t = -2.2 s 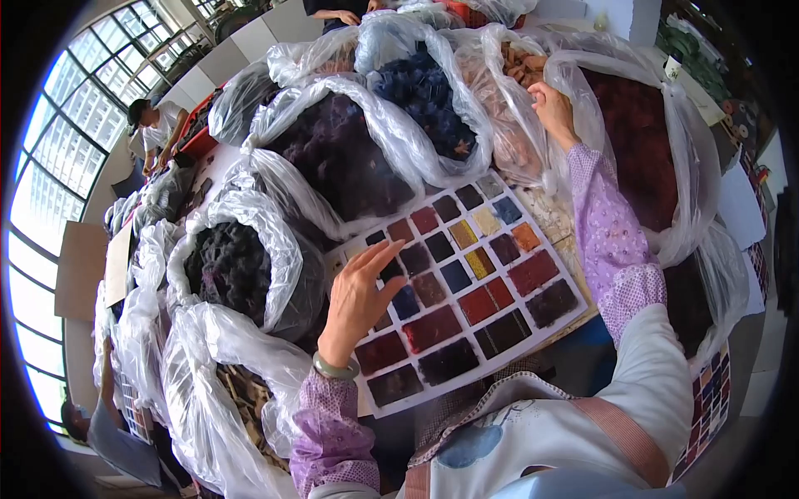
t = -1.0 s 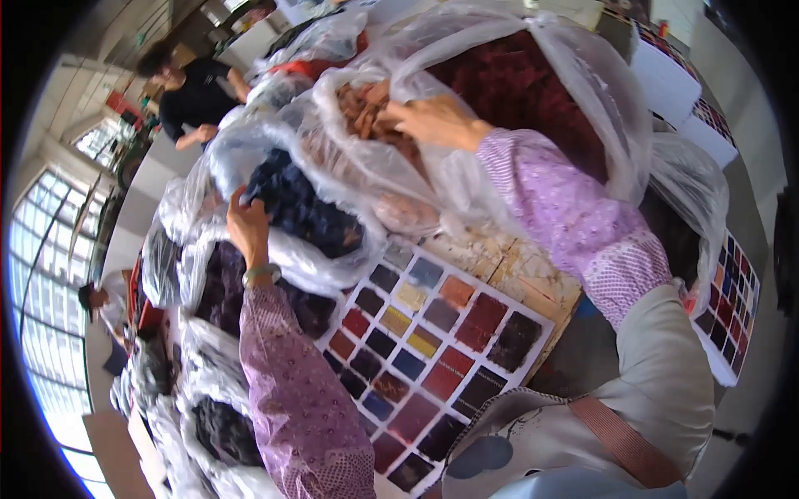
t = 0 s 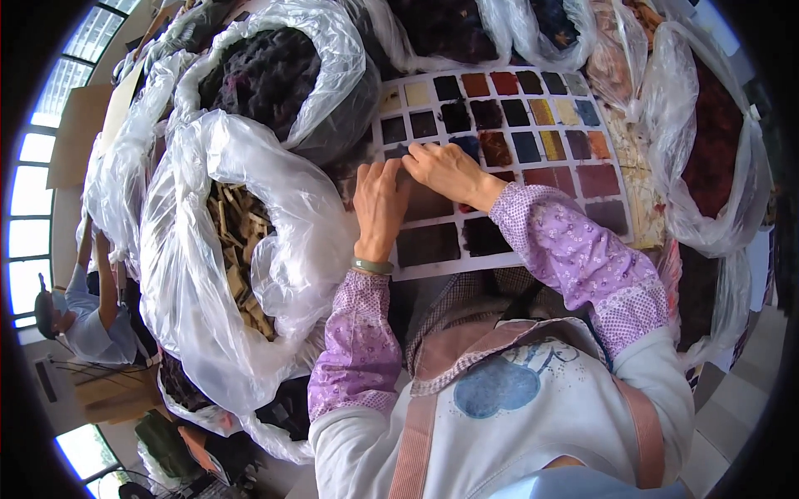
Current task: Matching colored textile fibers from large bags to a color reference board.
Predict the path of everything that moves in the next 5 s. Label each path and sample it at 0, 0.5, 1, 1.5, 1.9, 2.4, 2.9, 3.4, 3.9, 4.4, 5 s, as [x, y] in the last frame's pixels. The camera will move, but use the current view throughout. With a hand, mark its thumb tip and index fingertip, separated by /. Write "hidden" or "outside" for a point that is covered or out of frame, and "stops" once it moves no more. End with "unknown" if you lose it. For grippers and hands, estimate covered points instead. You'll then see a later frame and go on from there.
orange fabric swatch: [523, 99] [429, 168] [428, 164] stops
blue fabric swatch: hidden hidden [352, 151] [391, 151] [402, 173] [401, 168] stops
dark purple fabric swatch: hidden hidden hidden hidden hidden hidden hidden [490, 34] [422, 123] [422, 124] [412, 126]
charcoal fabric swatch: hidden hidden hidden hidden hidden hidden hidden [239, 90] [378, 90] [398, 128] [396, 129]
left hand: [401, 184]/[400, 164] [375, 160]/[376, 150] [358, 164]/[345, 137] [390, 165]/[390, 137] [407, 187]/[406, 161] [403, 165]/[405, 159] [301, 122]/[300, 106] [242, 99]/[232, 83] [365, 105]/[369, 89] [393, 141]/[397, 118] [400, 137]/[400, 124]
right hand: [420, 167]/[423, 164] [434, 179]/[431, 163] [423, 150]/[421, 148] [452, 196]/[457, 193] [467, 176]/[469, 167] [417, 163]/[417, 157] [482, 46]/[482, 28] [499, 40]/[499, 28] [428, 121]/[427, 117] [430, 134]/[422, 120] [409, 126]/[405, 116]

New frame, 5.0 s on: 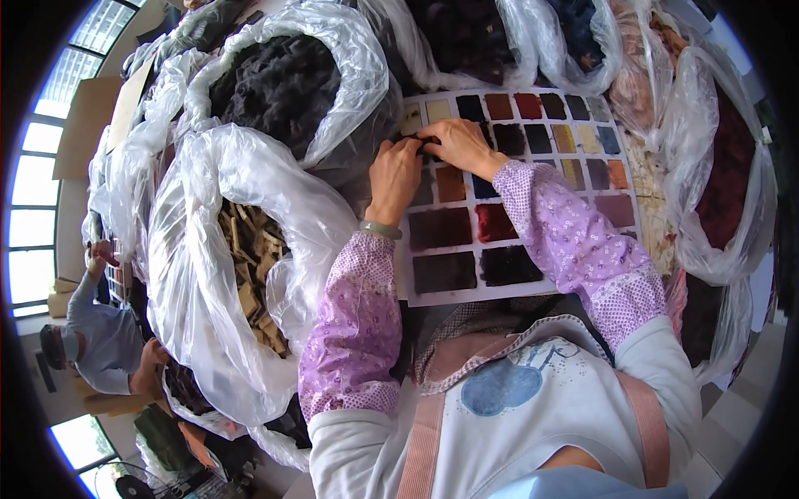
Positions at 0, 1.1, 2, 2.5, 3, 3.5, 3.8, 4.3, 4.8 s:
tan fabric swatch: hidden [234, 271] [404, 114] [442, 110] hidden hidden hidden hidden hidden
black fabric swatch: hidden [312, 412] [276, 322] [406, 118] [408, 111] [409, 118] stops
left hand: [418, 158]/[419, 144] [321, 411]/[306, 408] [276, 333]/[259, 326] [406, 122]/[401, 100] [400, 112]/[393, 102] [372, 143]/[364, 138] [336, 124]/[331, 116] [388, 135]/[385, 128] [405, 156]/[404, 135]
right hand: [427, 146]/[423, 135] [267, 236]/[265, 228] [405, 85]/[391, 80] [437, 102]/[426, 99] [420, 120]/[412, 100] [406, 129]/[406, 104] [405, 133]/[405, 108] [414, 126]/[410, 110] [420, 134]/[410, 116]

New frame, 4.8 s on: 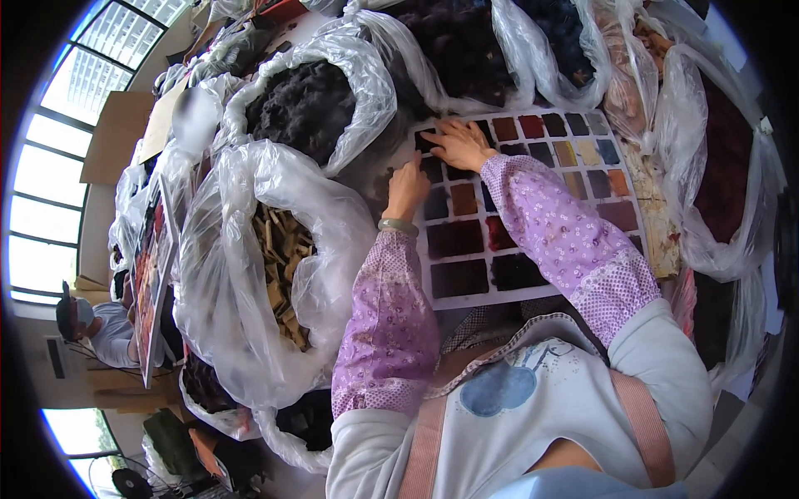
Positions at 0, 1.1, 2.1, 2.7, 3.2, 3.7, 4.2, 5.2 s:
swatch board with bright striped fabric squares: [152, 274] [210, 262] [369, 277] [544, 210] [534, 184] [521, 204] stops
tan fabric swatch: hidden hidden hidden hidden hidden [263, 242] [315, 190] [452, 133]
black fabric swatch: hidden hidden hidden hidden hidden hidden [331, 409] [426, 138]
left hand: [422, 173]/[421, 155] [202, 347]/[198, 346] [306, 385]/[279, 397] [480, 302]/[453, 272] [477, 339]/[478, 307] [342, 404]/[330, 395] [338, 404]/[328, 399] [425, 155]/[422, 150]
right hand: [436, 154]/[428, 138] [330, 239]/[333, 223] [479, 209]/[459, 182] [642, 208]/[631, 186] [641, 189]/[639, 168] [279, 217]/[271, 221] [335, 183]/[325, 172] [460, 137]/[457, 130]

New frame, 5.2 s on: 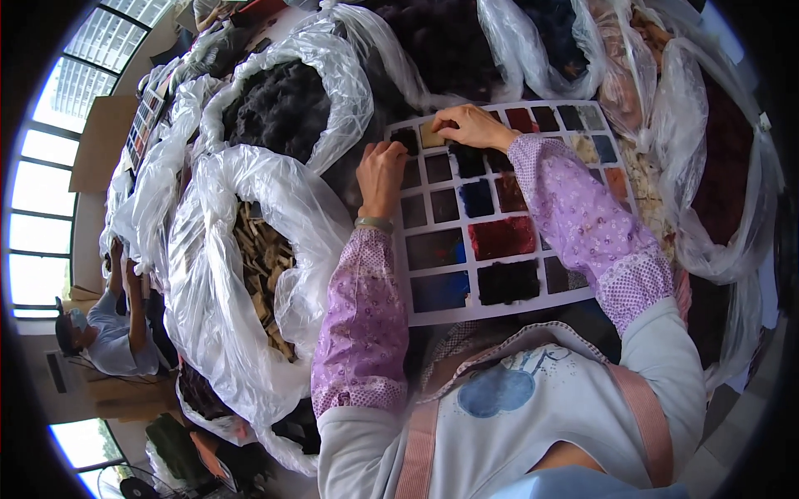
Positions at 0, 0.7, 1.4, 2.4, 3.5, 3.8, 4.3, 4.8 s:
charcoal fabric swatch: hidden hidden hidden [313, 118] [410, 170] [407, 171] [414, 166] [416, 175]
dark purple fabric swatch: hidden hidden hidden [496, 50] [435, 171] [426, 171] [433, 169] [442, 168]
left hand: [404, 157]/[401, 153] [406, 154]/[412, 136] [426, 147]/[427, 126] [307, 128]/[306, 107] [400, 179]/[409, 166] [403, 181]/[408, 171] [406, 205]/[422, 174] [470, 79]/[479, 72]
right hand: [440, 136]/[438, 129] [429, 133]/[417, 121] [431, 126]/[429, 121] [497, 52]/[503, 40] [437, 179]/[430, 169] [431, 173]/[425, 170] [427, 172]/[426, 169] [651, 36]/[645, 25]

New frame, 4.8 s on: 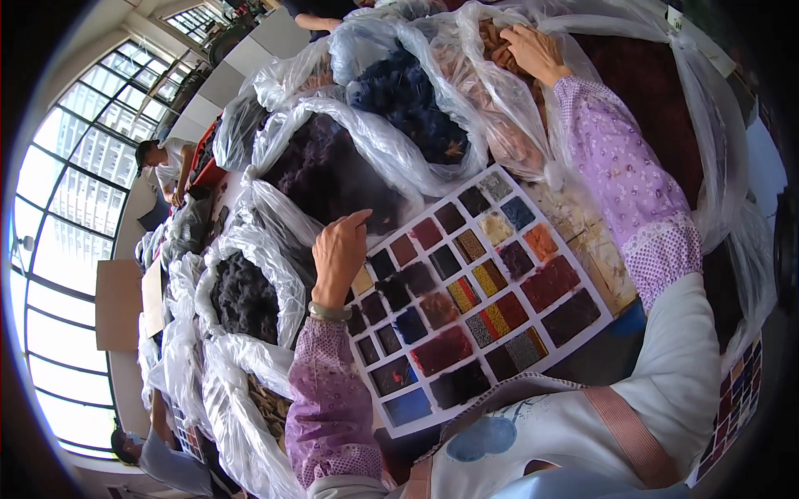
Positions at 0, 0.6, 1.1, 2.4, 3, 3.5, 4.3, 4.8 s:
orange fabric swatch: hidden [523, 35] [512, 94] [387, 344] stops
blue fabric swatch: hidden [355, 97] [319, 138] [371, 350] hidden hidden hidden hidden
large maroon fabric swatch: hidden hidden hidden hidden hidden hidden [607, 69] [356, 363]
left hand: [362, 225]/[368, 212] [353, 106]/[348, 94] [314, 145]/[312, 129] [377, 347]/[367, 332] [378, 324]/[380, 315] [607, 106]/[603, 91] [606, 88]/[600, 59] [334, 336]/[335, 318]
right hand: [515, 45]/[505, 37] [532, 41]/[530, 32] [524, 99]/[513, 90] [406, 338]/[403, 334] [708, 193]/[706, 192] [679, 294]/[687, 276] [728, 285]/[735, 278] [626, 265]/[633, 252]

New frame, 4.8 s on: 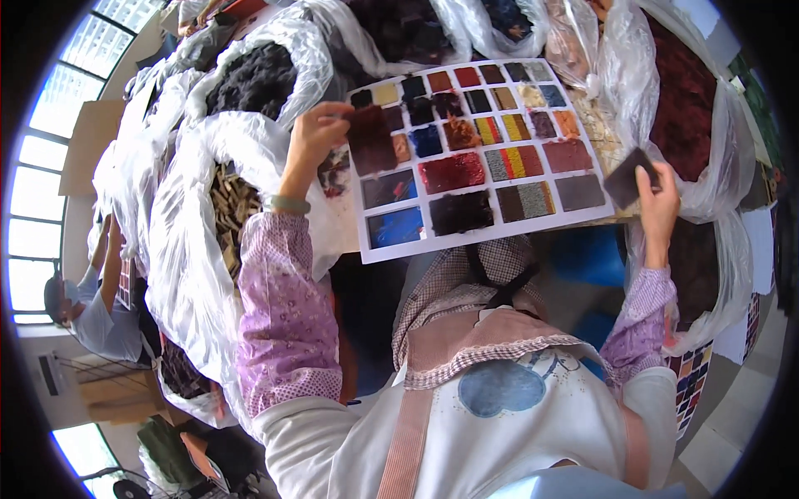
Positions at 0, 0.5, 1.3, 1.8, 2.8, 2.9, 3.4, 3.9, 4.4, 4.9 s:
swatch board with bright striped fabric squares: [472, 150] [472, 150] [472, 150] [472, 150] [472, 152] [471, 148] [469, 148] [470, 144] [697, 241] [677, 393]
large maroon fabric swatch: [371, 138] [372, 187] [387, 186] stops
large dark brown fabric swatch: [630, 178] [390, 225] [384, 232] [397, 226] stops
left hand: [346, 123]/[353, 109] [359, 195]/[355, 168] [377, 211]/[370, 199] [389, 220]/[382, 193] [382, 261]/[371, 227] [380, 259]/[370, 226] [365, 237]/[349, 214] [331, 221]/[333, 199] [527, 165]/[549, 150] [672, 311]/[678, 310]
right hand: [639, 171]/[645, 166] [430, 214]/[435, 196] [412, 236]/[414, 218] [401, 235]/[401, 192] [582, 219]/[602, 176] [582, 219]/[602, 172] [599, 161]/[597, 160] [612, 143]/[606, 151] [726, 376]/[724, 367] [650, 474]/[645, 469]

